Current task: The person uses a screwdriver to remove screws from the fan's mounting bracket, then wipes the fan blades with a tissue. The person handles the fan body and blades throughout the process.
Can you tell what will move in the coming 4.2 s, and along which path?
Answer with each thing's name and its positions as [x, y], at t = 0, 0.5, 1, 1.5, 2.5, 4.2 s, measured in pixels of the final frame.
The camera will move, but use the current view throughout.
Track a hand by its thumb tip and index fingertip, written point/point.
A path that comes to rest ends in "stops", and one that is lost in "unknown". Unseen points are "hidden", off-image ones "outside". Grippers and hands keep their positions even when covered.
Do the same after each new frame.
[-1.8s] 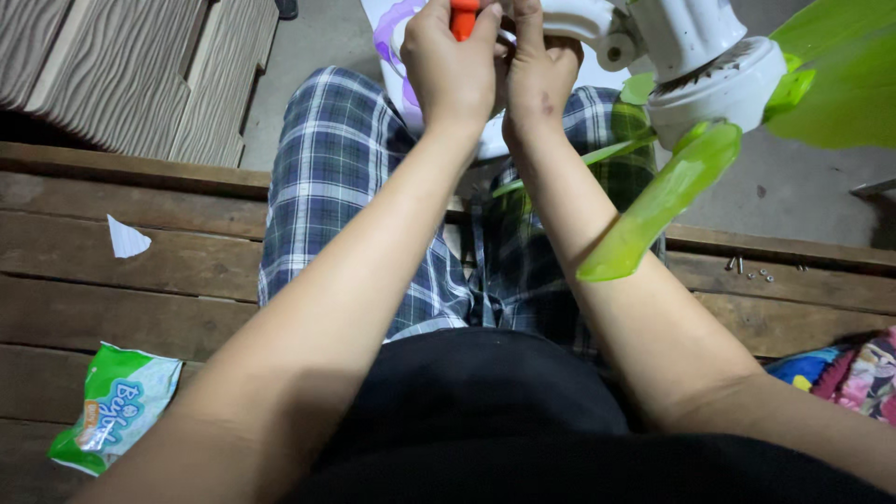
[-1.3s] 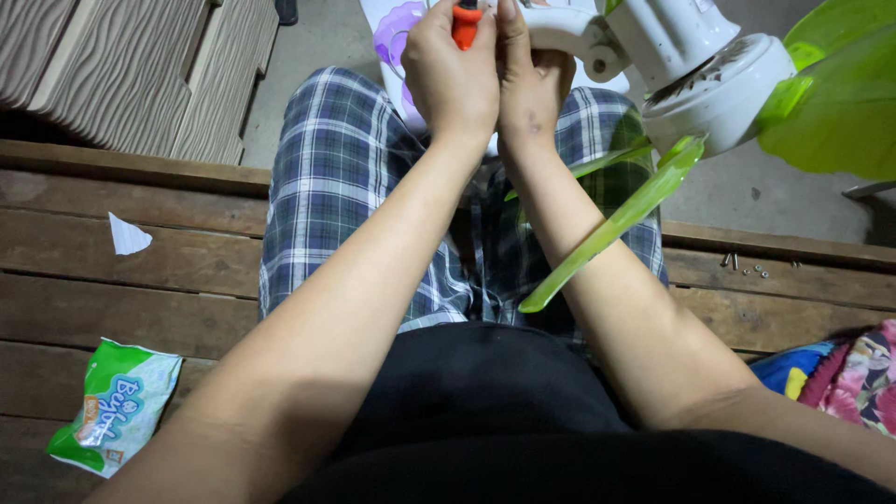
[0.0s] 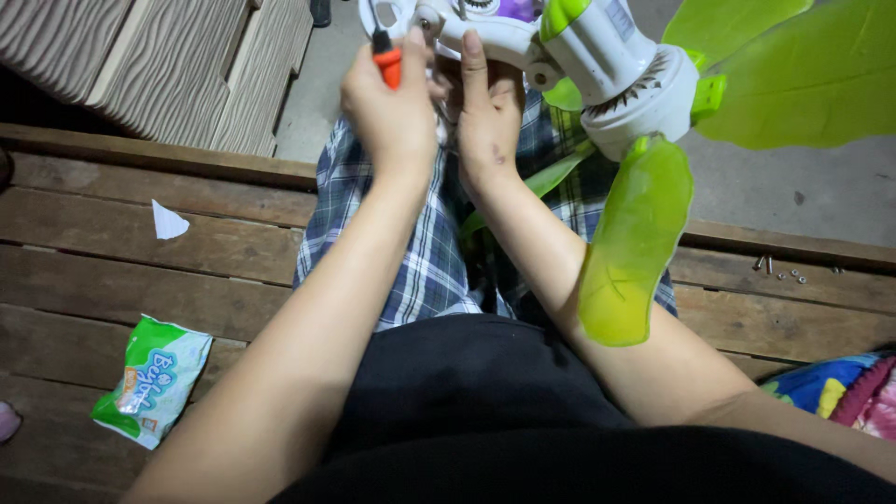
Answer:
white clip fan with green blades: [630, 91] [630, 101] [635, 118] [638, 174] [709, 263] [707, 257]
orange-handled screwdriver: [386, 59] [444, 67] [446, 36] [498, 21] [678, 71] hidden
left hand: [417, 28]/[416, 53] [479, 9]/[471, 38] [502, 9]/[473, 35] [563, 11]/[539, 13] [689, 96]/[698, 48] unknown
right hand: [475, 43]/[460, 46] [496, 71]/[475, 66] [447, 275]/[443, 174] [625, 21]/[622, 18] [813, 78]/[819, 61] [805, 70]/[821, 40]

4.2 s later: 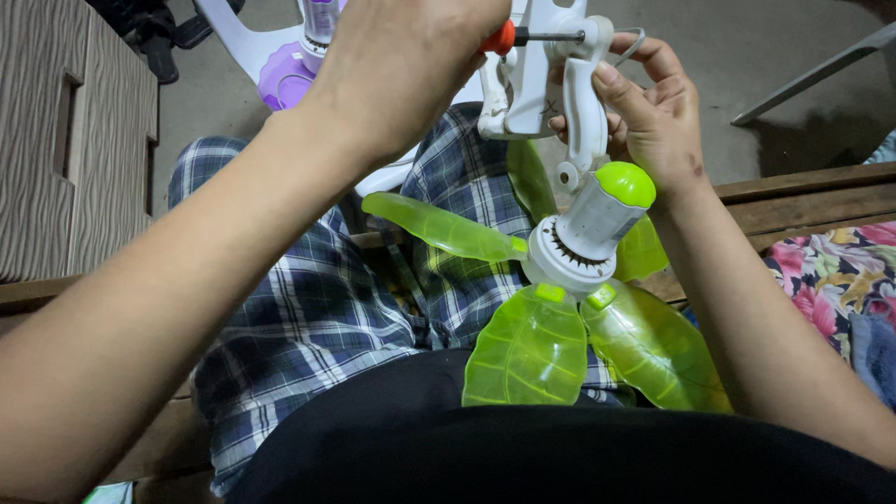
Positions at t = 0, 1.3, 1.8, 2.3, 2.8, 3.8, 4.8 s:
orange-handled screwdriver: hidden [475, 55] [474, 86] [489, 53] [473, 88] [468, 77] [468, 82]
right hand: [602, 71]/[610, 41] [594, 82]/[592, 54] [589, 85]/[590, 56] [589, 73]/[593, 49] [586, 81]/[590, 55] stops

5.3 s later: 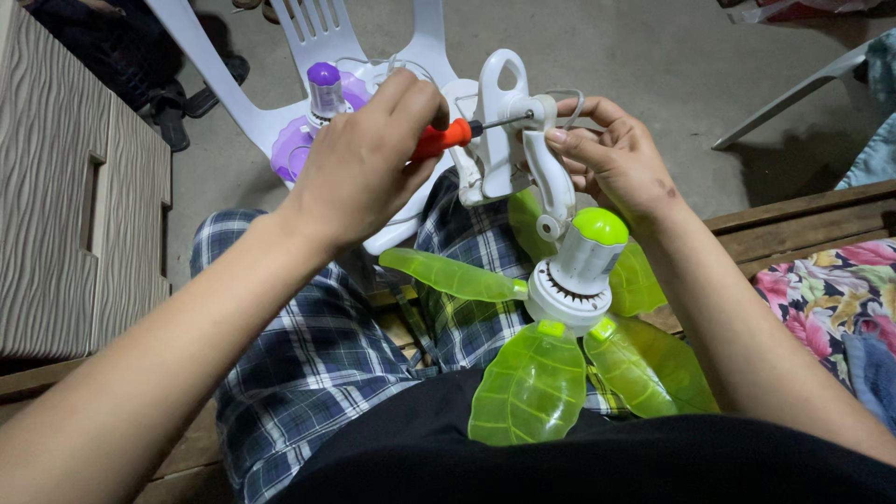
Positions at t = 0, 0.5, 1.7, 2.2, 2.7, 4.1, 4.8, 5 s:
orange-handled screwdriver: [456, 133] [448, 143] [446, 149] [448, 121] [443, 148] [446, 145] [447, 128] [447, 141]
left hand: [440, 157]/[426, 119] [433, 115]/[429, 142] [439, 133]/[444, 160] [423, 143]/[409, 114] [418, 129]/[428, 152] [424, 120]/[431, 148] [438, 142]/[410, 120] [428, 126]/[425, 142]

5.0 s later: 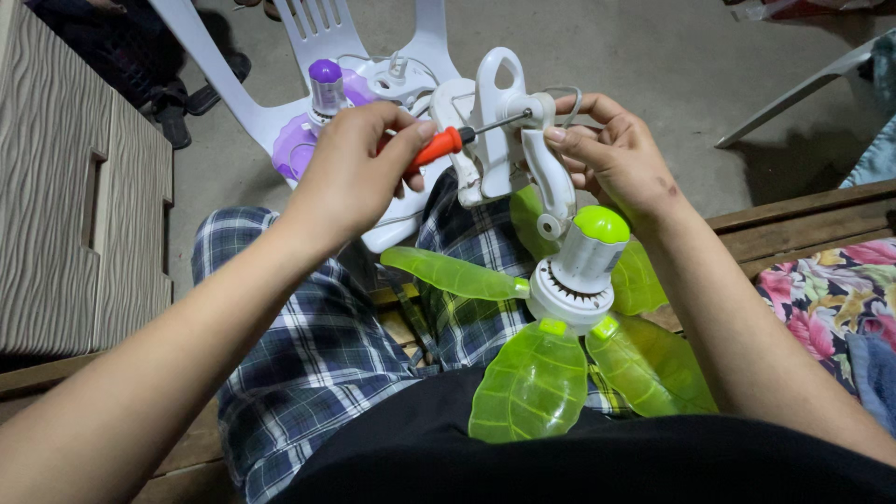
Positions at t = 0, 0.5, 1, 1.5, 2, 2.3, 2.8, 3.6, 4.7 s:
left hand: [429, 125]/[427, 141] [427, 161]/[412, 120] [433, 141]/[419, 156] [455, 175]/[419, 130] [434, 154]/[415, 129] [427, 144]/[433, 164] [451, 165]/[435, 145] [426, 127]/[436, 156] [446, 163]/[432, 159]

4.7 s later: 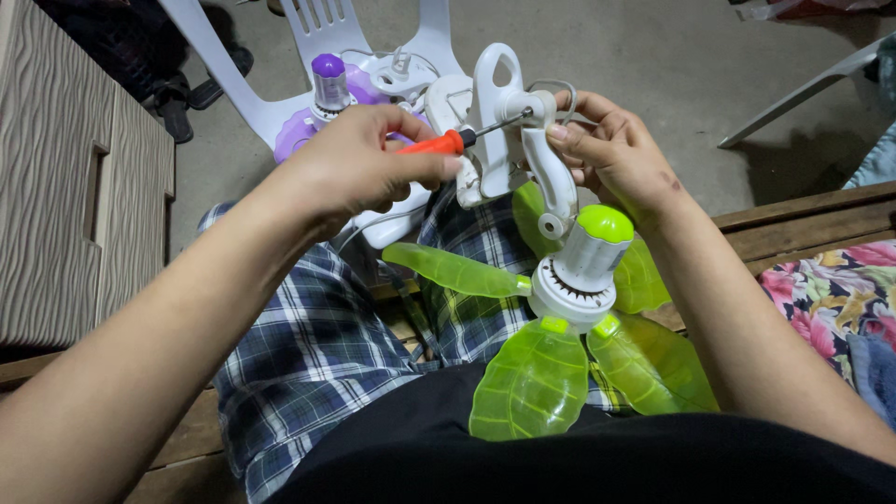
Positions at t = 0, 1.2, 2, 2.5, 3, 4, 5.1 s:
orange-handled screwdriver: [448, 143] [451, 133] [445, 144] [448, 137] [445, 165] [442, 156] [467, 115]
left hand: [450, 158]/[435, 154] [443, 151]/[416, 135] [448, 171]/[422, 138] [442, 137]/[430, 143] [443, 146]/[446, 168] [442, 123]/[448, 157] [501, 138]/[479, 129]
right hand: [555, 134]/[548, 107] [558, 132]/[549, 108] [552, 132]/[544, 106] [550, 129]/[542, 105] [546, 130]/[537, 106] [548, 129]/[539, 103] [549, 115]/[544, 106]

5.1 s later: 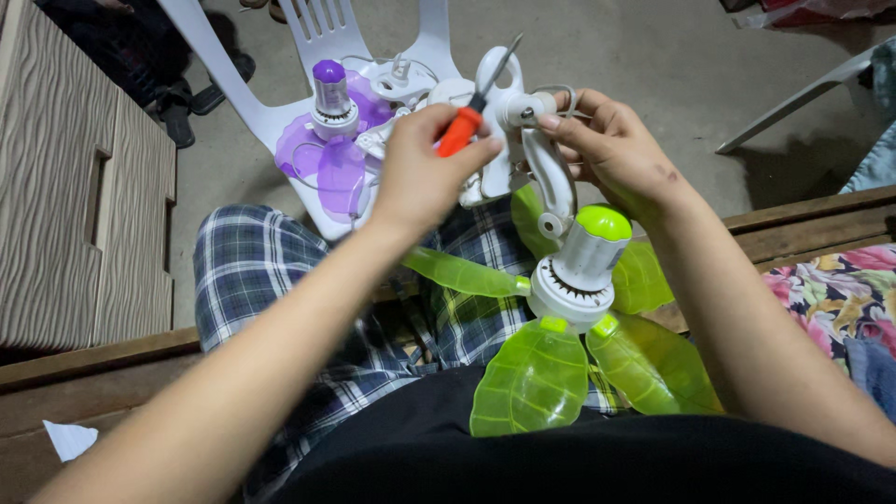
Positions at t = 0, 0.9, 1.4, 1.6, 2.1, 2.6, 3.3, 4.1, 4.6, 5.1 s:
orange-handled screwdriver: [468, 120] [472, 110] [492, 112] [490, 113] [477, 111] [486, 112] [491, 109] [483, 108] [472, 106] [487, 106]
left hand: [501, 143]/[479, 134] [502, 102]/[504, 136] [525, 118]/[512, 118] [517, 112]/[502, 137] [514, 111]/[507, 130] [513, 108]/[505, 139] [521, 118]/[508, 113] [507, 108]/[503, 138] [502, 102]/[507, 129] [511, 110]/[493, 134]

